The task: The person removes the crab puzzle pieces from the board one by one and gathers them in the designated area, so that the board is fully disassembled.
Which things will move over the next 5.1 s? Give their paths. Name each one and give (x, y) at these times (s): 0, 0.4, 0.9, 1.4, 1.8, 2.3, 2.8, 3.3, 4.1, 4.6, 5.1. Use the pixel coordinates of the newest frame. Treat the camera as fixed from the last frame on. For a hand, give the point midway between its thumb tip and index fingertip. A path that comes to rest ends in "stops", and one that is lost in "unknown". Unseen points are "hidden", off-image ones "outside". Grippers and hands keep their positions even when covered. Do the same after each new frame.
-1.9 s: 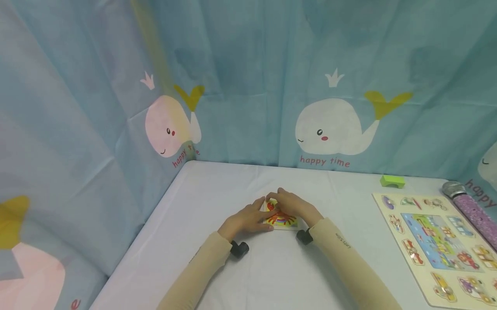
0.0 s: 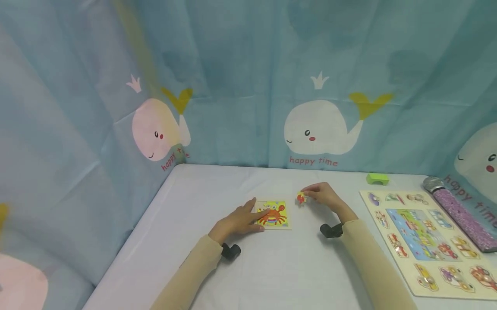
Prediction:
puzzle piece with crab's eyes: (273, 206) (273, 206) (273, 206) (273, 206) (271, 204) (271, 204) (270, 204) (272, 203) (316, 203) stops
right hand: (298, 194) (298, 199) (294, 198) (263, 207) (263, 209) (264, 209) (262, 207) (267, 203) (314, 198) stops

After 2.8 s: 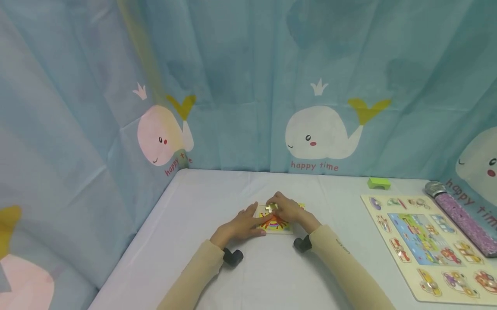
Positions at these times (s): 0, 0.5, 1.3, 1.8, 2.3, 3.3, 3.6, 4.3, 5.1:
puzzle piece with crab's eyes: (272, 208) (274, 207) (317, 206) stops
puzzle piece with crab's right claw: (283, 211) (283, 211) (283, 211) (283, 211) (283, 211) (283, 211) (283, 210) (281, 207) (291, 202)
right hand: (264, 210) (269, 207) (315, 202) (314, 204) (313, 204) (275, 215) (274, 215) (274, 211) (289, 197)

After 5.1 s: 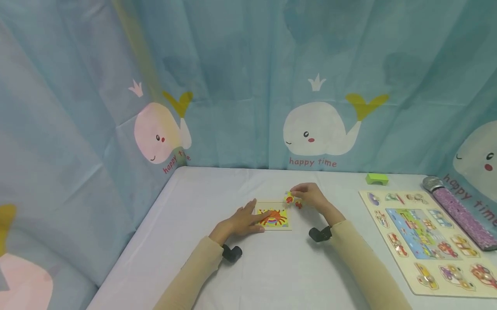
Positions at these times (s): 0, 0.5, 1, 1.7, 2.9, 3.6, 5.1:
puzzle piece with crab's right claw: (289, 199) (326, 199) (330, 203) hidden (330, 205) stops
puzzle piece with crab's left side: (262, 213) (262, 213) (262, 213) (262, 213) (262, 215) (262, 214) (300, 212)
right hand: (287, 194) (324, 193) (329, 199) (308, 197) (259, 216) (258, 215) (300, 211)

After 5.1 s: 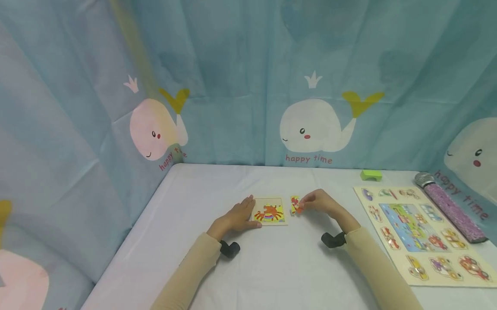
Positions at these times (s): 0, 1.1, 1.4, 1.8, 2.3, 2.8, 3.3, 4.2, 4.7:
right hand: (297, 207) (291, 209) (269, 208) (264, 210) (263, 210) (264, 209) (264, 210) (264, 211) (265, 207)

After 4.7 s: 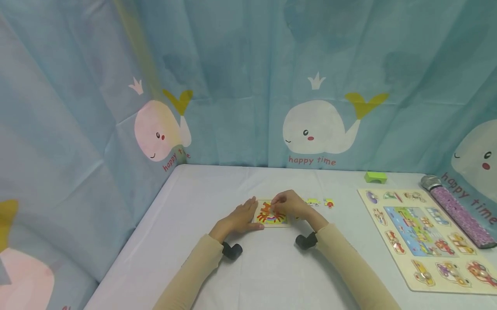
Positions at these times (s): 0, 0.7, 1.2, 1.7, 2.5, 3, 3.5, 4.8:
puzzle piece with crab's orange body: (267, 208) (316, 212) (318, 216) stops
puzzle piece with crab's right side: (280, 212) (280, 212) (280, 212) (280, 212) (279, 211) (279, 211) (279, 211) (294, 206)
right hand: (268, 209) (315, 210) (317, 215) (290, 211) (271, 215) (272, 214) (275, 214) (292, 206)

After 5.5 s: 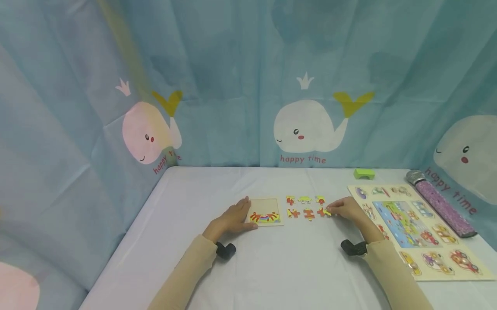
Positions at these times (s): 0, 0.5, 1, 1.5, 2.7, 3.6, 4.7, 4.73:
puzzle piece with crab's lower left legs: (255, 217) (255, 217) (255, 217) (254, 218) (254, 217) (258, 213) (295, 228) (295, 229)
right hand: (324, 211) (325, 212) (287, 210) (253, 217) (250, 217) (257, 213) (294, 228) (294, 228)

